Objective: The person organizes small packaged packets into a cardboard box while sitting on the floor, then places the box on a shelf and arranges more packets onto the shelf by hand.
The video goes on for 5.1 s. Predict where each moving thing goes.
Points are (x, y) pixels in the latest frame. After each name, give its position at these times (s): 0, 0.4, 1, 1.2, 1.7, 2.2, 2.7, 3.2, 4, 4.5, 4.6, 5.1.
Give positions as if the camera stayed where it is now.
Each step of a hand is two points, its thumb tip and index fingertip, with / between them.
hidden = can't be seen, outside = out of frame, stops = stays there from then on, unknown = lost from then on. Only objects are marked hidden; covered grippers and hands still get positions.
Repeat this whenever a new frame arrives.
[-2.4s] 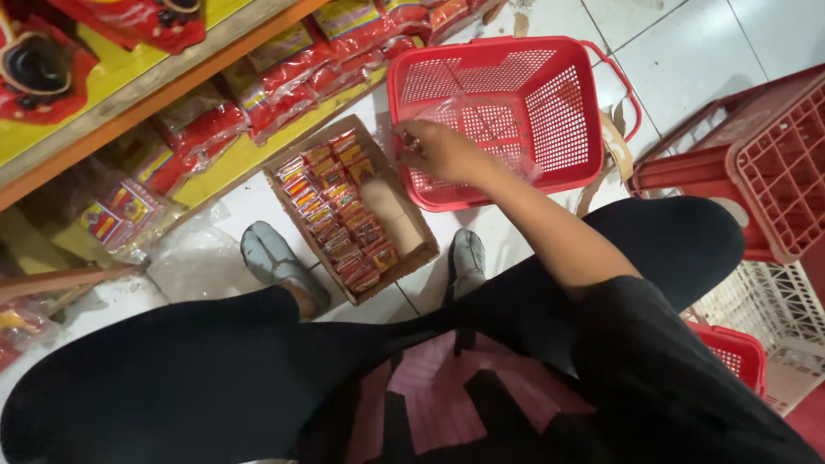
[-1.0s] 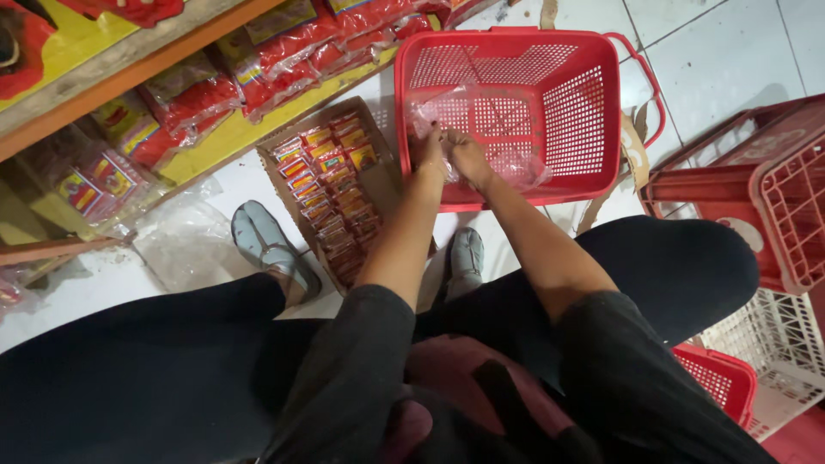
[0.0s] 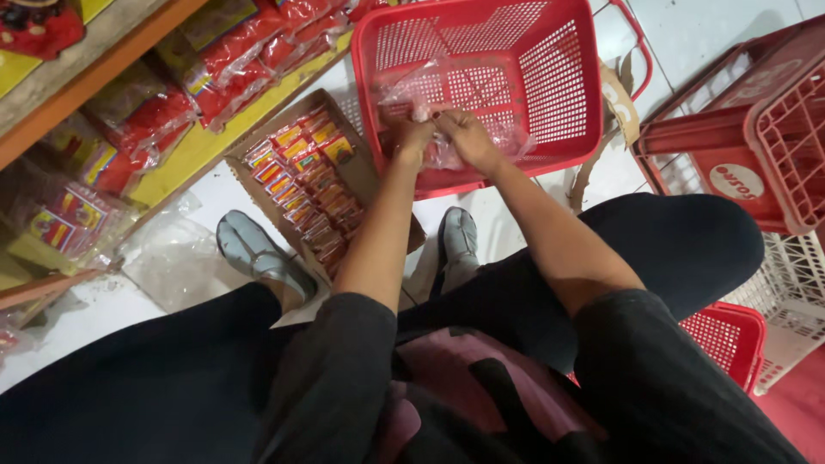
clear plastic bag: (445, 129) (445, 125) (442, 124) (440, 121) (436, 126) (428, 129) (424, 116) stops
red and yellow packets: hidden hidden (447, 130) (438, 134) (447, 137) (435, 120) (504, 54) (474, 129) (467, 171) (467, 168) (466, 169) (472, 161)
left hand: (431, 113)/(426, 109) (428, 121)/(420, 114) (419, 113)/(416, 93) (418, 110)/(413, 93) (429, 132)/(428, 113) (414, 114)/(411, 105) (476, 117)/(475, 87) (462, 129)/(467, 113) (463, 169)/(453, 157) (457, 159)/(453, 157) (455, 157)/(452, 154) (450, 161)/(441, 145)
right hand: (438, 121)/(435, 133) (424, 140)/(437, 150) (457, 132)/(474, 103) (448, 124)/(451, 109) (468, 97)/(468, 102) (437, 126)/(446, 125) (512, 99)/(501, 67) (482, 128)/(459, 80) (464, 156)/(469, 157) (459, 151)/(463, 162) (458, 150)/(460, 161) (464, 159)/(459, 157)

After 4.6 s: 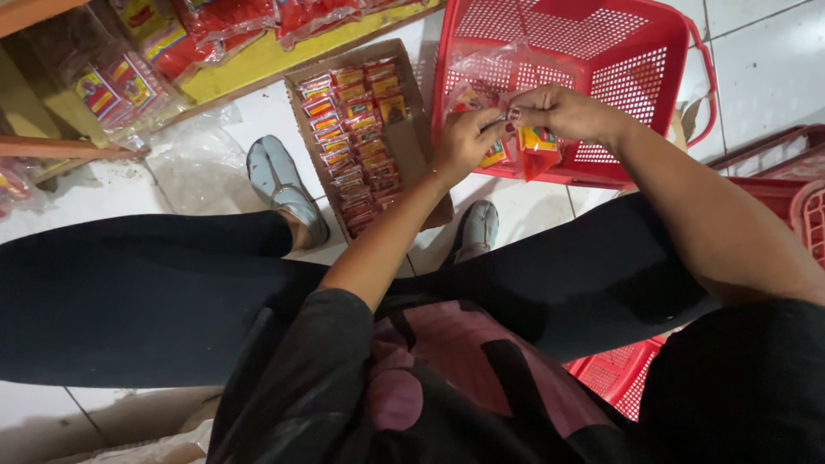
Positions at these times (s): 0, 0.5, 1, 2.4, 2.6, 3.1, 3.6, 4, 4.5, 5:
red and yellow packets: (516, 142) (524, 136) (536, 51) (515, 137) (512, 134) (509, 125) (500, 118) (380, 85) (414, 96) (425, 132)
red and yellow packets: hidden hidden hidden hidden hidden hidden hidden (555, 111) (481, 81) (522, 96)
left hand: (511, 125)/(507, 124) (502, 130)/(497, 113) (560, 63)/(565, 26) (507, 155)/(502, 124) (501, 154)/(499, 128) (495, 129)/(487, 114) (484, 113)/(472, 102) (419, 77)/(412, 77) (457, 94)/(439, 86) (421, 132)/(429, 120)
right hand: (514, 121)/(512, 134) (518, 129)/(513, 128) (587, 59)/(578, 55) (522, 145)/(514, 135) (519, 150)/(514, 144) (533, 133)/(524, 128) (533, 125)/(518, 114) (557, 108)/(548, 95) (483, 102)/(479, 86) (449, 152)/(458, 126)

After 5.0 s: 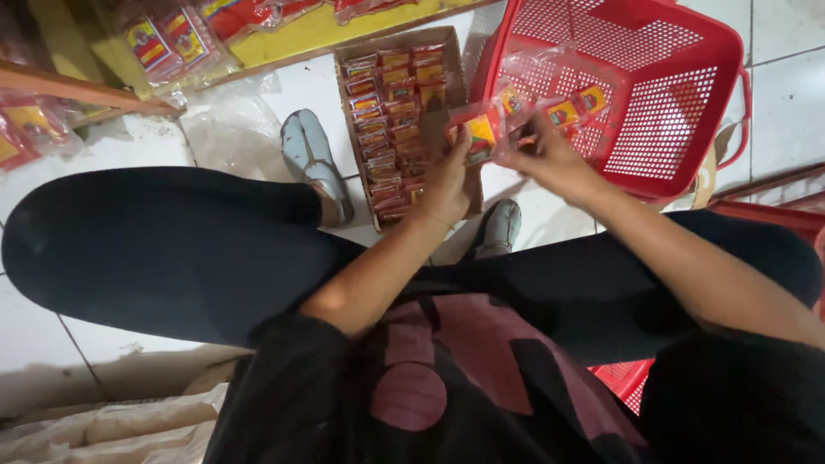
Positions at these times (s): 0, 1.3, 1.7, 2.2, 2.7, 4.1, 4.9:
red and yellow packets: (477, 131) (436, 111) (438, 102) stops
red and yellow packets: (575, 108) (575, 108) (575, 108) (559, 117) (687, 64) (620, 150) (702, 107)
left hand: (472, 131)/(479, 120) (450, 115)/(446, 109) (447, 120)/(450, 117) (448, 86)/(442, 74) (638, 117)/(642, 70) (618, 129)/(607, 125) (592, 113)/(585, 90)
right hand: (499, 154)/(510, 130) (444, 87)/(442, 76) (540, 32)/(544, 30) (565, 108)/(577, 92) (731, 46)/(736, 33) (621, 118)/(611, 129) (690, 77)/(678, 76)

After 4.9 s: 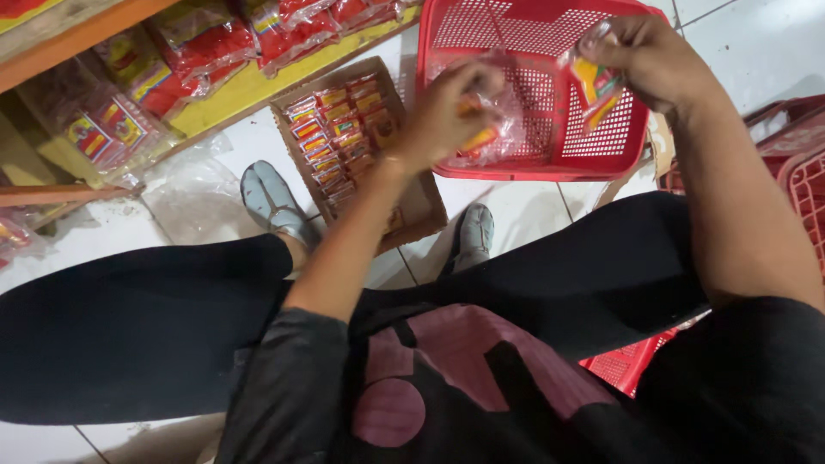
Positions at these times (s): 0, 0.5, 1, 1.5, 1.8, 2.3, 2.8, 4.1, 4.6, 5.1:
red and yellow packets: (596, 80) (501, 136) (439, 94) (369, 140) (376, 138) (383, 142) stops
red and yellow packets: hidden hidden hidden hidden hidden hidden (494, 112) (508, 155) (506, 159) (585, 53)
left hand: (496, 108)/(486, 87) (475, 91)/(508, 79) (413, 95)/(409, 74) (372, 157)/(370, 153) (382, 146)/(386, 144) (388, 140)/(396, 140) (385, 108)/(382, 98) (502, 136)/(500, 129) (491, 167)/(489, 153) (513, 112)/(518, 129)
right hand: (578, 54)/(570, 55) (493, 118)/(501, 71) (430, 93)/(424, 75) (359, 135)/(357, 128) (375, 121)/(370, 111) (407, 45)/(409, 38) (496, 115)/(494, 112) (508, 128)/(504, 141) (514, 155)/(504, 147) (587, 25)/(578, 20)

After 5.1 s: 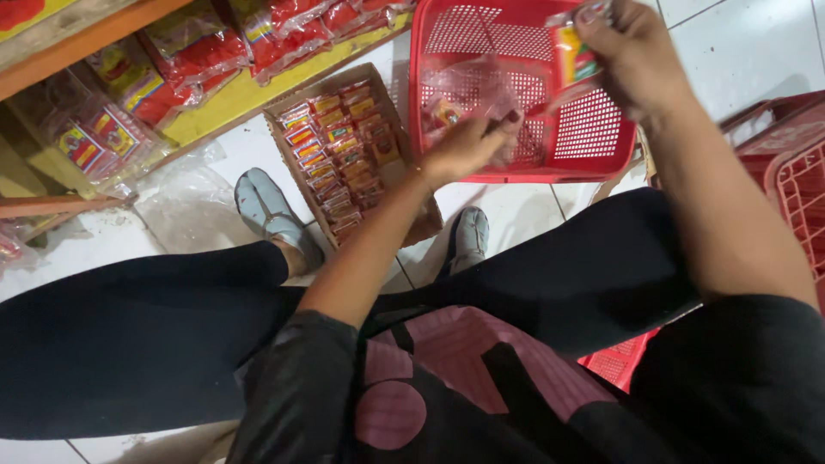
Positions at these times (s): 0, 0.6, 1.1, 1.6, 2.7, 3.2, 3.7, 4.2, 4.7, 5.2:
red and yellow packets: (579, 54) (456, 110) (373, 133) (382, 157) hidden hidden hidden hidden hidden hidden
red and yellow packets: hidden hidden hidden hidden (465, 127) (508, 118) (475, 147) (466, 157) (462, 154) (403, 142)
red and yellow packets: hidden hidden hidden hidden hidden (565, 123) (540, 139) (523, 139) (518, 142) (539, 83)
left hand: (510, 113)/(515, 130) (435, 100)/(450, 86) (347, 133)/(342, 126) (373, 150)/(378, 159) (383, 104)/(374, 90) (497, 91)/(478, 101) (504, 135)/(496, 119) (492, 127)/(489, 129) (486, 153)/(484, 130) (420, 104)/(422, 103)
right hand: (581, 27)/(572, 22) (470, 116)/(473, 92) (385, 129)/(380, 116) (372, 142)/(375, 133) (469, 127)/(458, 107) (539, 118)/(536, 108) (516, 131)/(508, 122) (499, 119)/(493, 130) (498, 145)/(489, 139) (508, 111)/(498, 80)

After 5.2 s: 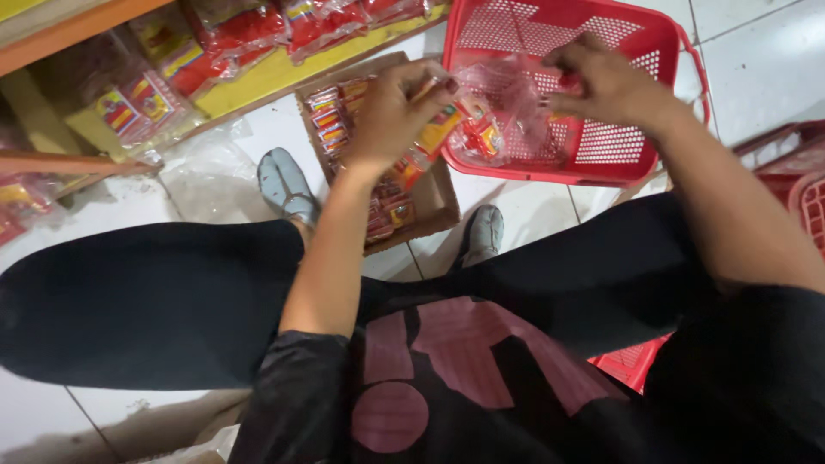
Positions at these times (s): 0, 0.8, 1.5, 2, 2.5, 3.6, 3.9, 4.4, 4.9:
red and yellow packets: (433, 133) (420, 156) (407, 165) (408, 159) (395, 159) (391, 151) hidden hidden hidden
red and yellow packets: (567, 88) (501, 87) (501, 87) (501, 87) (501, 87) (513, 48) (445, 115) (437, 114) (397, 167)
left hand: (456, 95)/(457, 94) (420, 158)/(418, 145) (400, 157)/(398, 151) (395, 150)/(394, 134) (389, 129)/(375, 109) (451, 77)/(491, 101) (427, 108)/(437, 97) (411, 115)/(415, 101) (385, 171)/(384, 170)
right hand: (540, 110)/(532, 79) (435, 148)/(439, 132) (410, 178)/(404, 180) (409, 183)/(403, 171) (447, 121)/(449, 111) (527, 54)/(524, 41) (465, 121)/(481, 101) (439, 130)/(441, 116) (401, 171)/(400, 160)

